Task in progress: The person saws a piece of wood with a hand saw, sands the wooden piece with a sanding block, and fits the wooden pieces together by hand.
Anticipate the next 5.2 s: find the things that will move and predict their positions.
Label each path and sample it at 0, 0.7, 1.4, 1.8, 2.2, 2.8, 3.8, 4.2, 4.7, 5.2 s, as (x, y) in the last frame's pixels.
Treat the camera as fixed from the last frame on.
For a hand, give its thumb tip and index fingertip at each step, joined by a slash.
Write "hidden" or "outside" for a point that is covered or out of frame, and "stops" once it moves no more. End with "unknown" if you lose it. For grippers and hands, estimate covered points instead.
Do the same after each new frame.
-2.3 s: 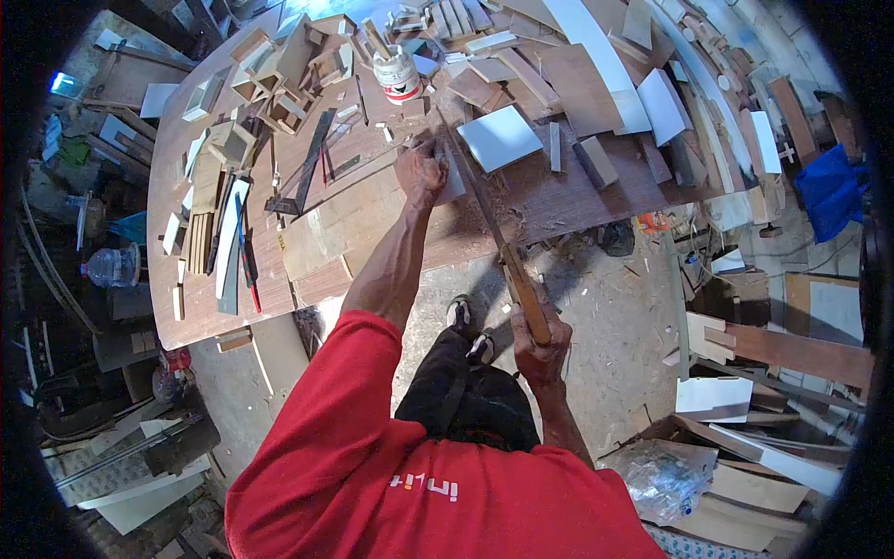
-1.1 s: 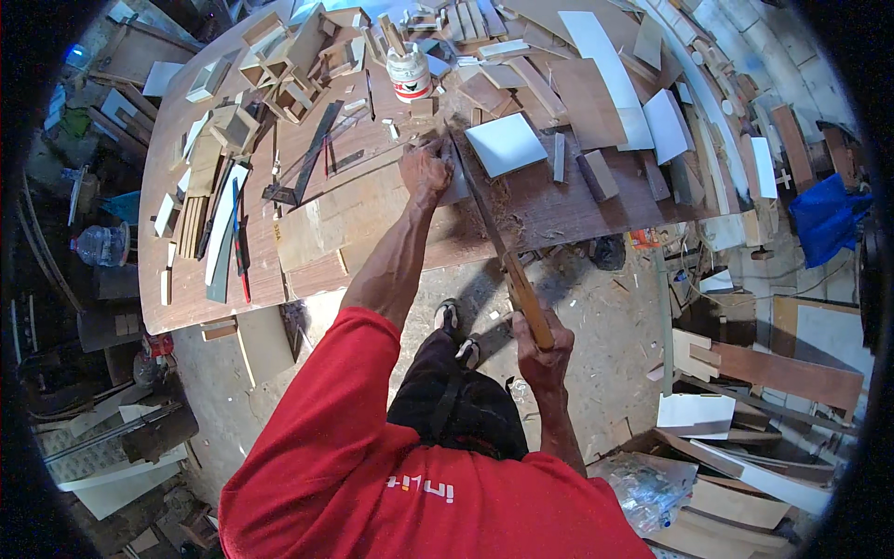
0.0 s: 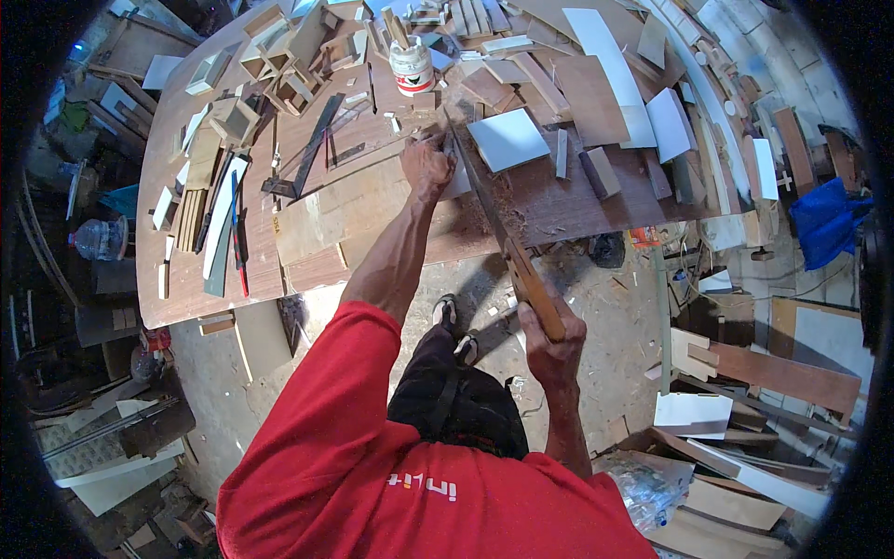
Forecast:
hand saw with wooden handle: (501, 235) (502, 233) (499, 228) (497, 231) (494, 221) (503, 240) (501, 238) (495, 217) (504, 237) (503, 243)
right hand: (528, 309)/(533, 282) (526, 309)/(537, 275) (524, 309)/(533, 278) (523, 306)/(530, 279) (518, 301)/(522, 274) (530, 316)/(538, 292) (533, 309)/(533, 286) (523, 284)/(521, 272) (532, 304)/(536, 283) (531, 311)/(535, 290)

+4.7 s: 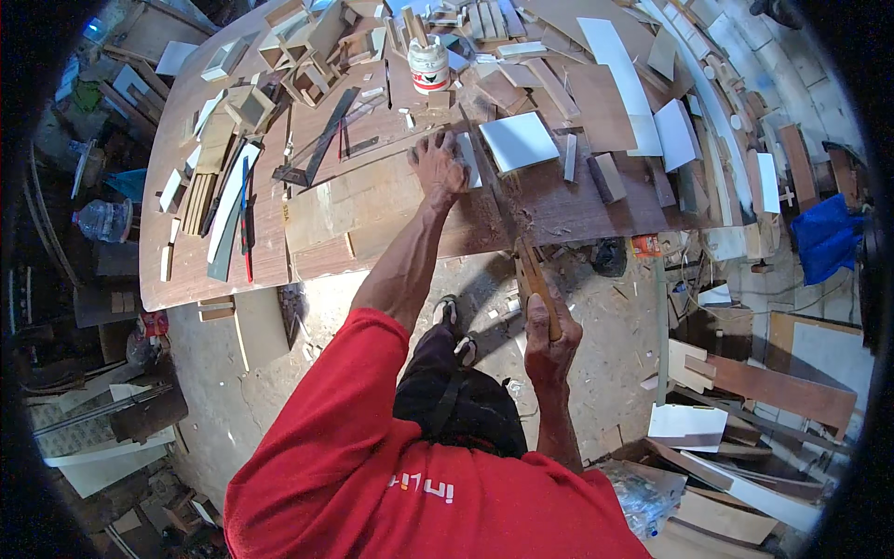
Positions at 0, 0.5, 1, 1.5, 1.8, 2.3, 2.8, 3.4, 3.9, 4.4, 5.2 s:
hand saw with wooden handle: (513, 232) (512, 238) (513, 241) (508, 235) (508, 225) (513, 244) (511, 220) (513, 254) (507, 243) (501, 213) (503, 214)
right hand: (538, 299)/(542, 279) (536, 306)/(541, 287) (538, 309)/(544, 286) (534, 301)/(536, 282) (535, 288)/(535, 269) (543, 307)/(540, 288) (537, 281)/(541, 257) (534, 325)/(538, 305) (534, 307)/(536, 285) (532, 282)/(534, 263) (532, 286)/(529, 271)

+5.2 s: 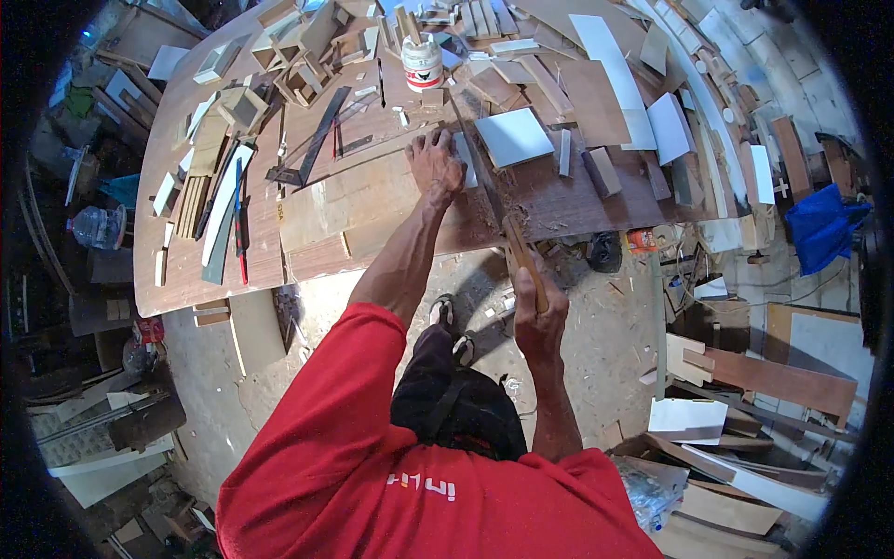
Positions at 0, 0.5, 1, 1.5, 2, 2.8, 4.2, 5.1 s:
hand saw with wooden handle: (499, 208) (505, 250) (502, 253) (498, 217) (499, 251) (501, 258) (498, 250) (496, 224)
right hand: (529, 280)/(525, 265) (527, 315)/(528, 293) (525, 320)/(524, 302) (519, 288)/(517, 277) (522, 319)/(519, 299) (516, 322)/(522, 298) (522, 322)/(526, 301) (514, 289)/(516, 272)

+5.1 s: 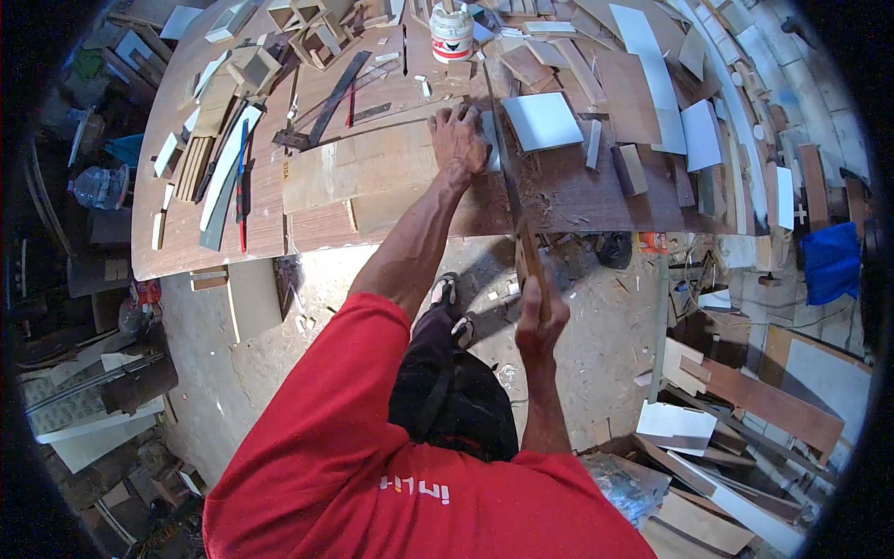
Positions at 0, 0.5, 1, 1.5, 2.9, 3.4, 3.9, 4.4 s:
hand saw with wooden handle: (518, 212) (523, 239) (525, 239) (524, 192) (527, 220) (522, 219) (527, 257) (525, 234)
right hand: (531, 284)/(533, 265) (534, 306)/(534, 284) (540, 309)/(537, 295) (545, 267)/(547, 244) (547, 292)/(545, 267) (541, 296)/(544, 270) (545, 327)/(545, 301) (541, 305)/(542, 281)

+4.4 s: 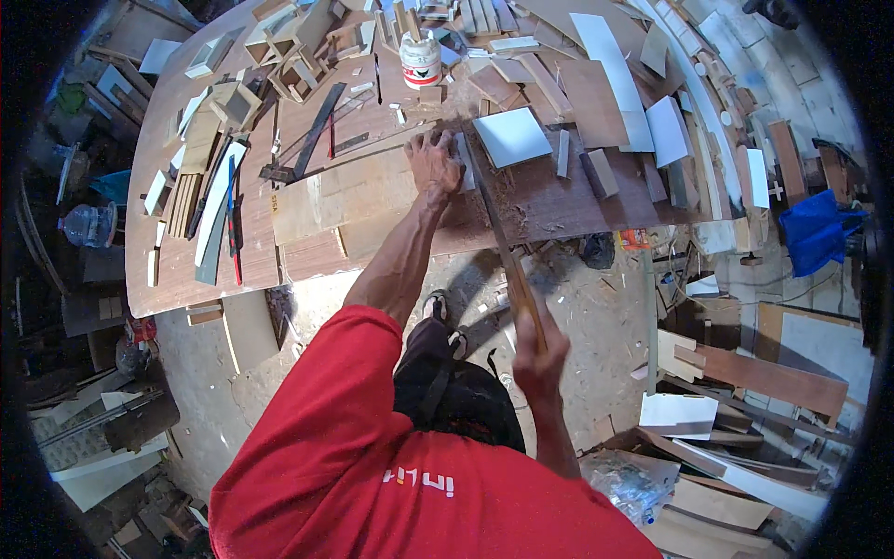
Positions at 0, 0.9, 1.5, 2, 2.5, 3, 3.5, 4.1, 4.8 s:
hand saw with wooden handle: (503, 245) (485, 205) (499, 267) (495, 243) (484, 203) (475, 208) (482, 207) (488, 222) (495, 250)
left hand: (451, 159)/(450, 132) (452, 156)/(450, 128) (448, 158)/(445, 131) (451, 159)/(450, 132) (454, 160)/(449, 130) (444, 151)/(442, 129) (374, 132)/(371, 128) (454, 164)/(447, 130) (452, 162)/(447, 128)
right hand: (524, 308)/(523, 286) (507, 281)/(510, 260) (519, 331)/(520, 310) (513, 310)/(513, 287) (509, 279)/(507, 260) (499, 276)/(499, 260) (498, 274)/(498, 260) (506, 293)/(511, 270) (520, 319)/(520, 297)

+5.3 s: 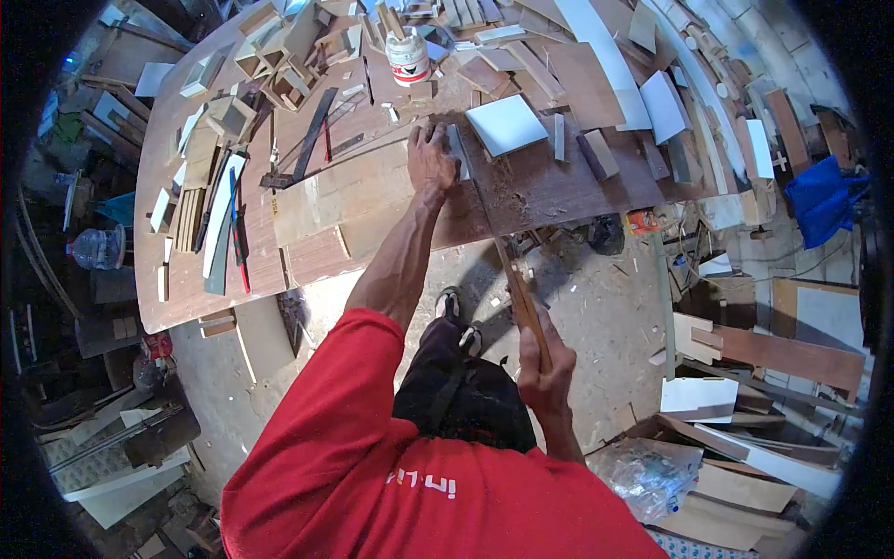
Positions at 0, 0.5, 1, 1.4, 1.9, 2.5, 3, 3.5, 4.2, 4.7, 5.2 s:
hand saw with wooden handle: (504, 260) (498, 242) (480, 200) (493, 222) (481, 197) (487, 223) (497, 254) (498, 270) (476, 215) (488, 259) (492, 265)
right hand: (528, 314)/(529, 286) (512, 296)/(517, 268) (500, 277)/(508, 251) (509, 287)/(513, 264) (508, 271)/(510, 251) (516, 288)/(515, 271) (519, 309)/(521, 287) (518, 327)/(518, 302) (487, 289)/(499, 260) (493, 325)/(507, 294) (508, 316)/(513, 291)

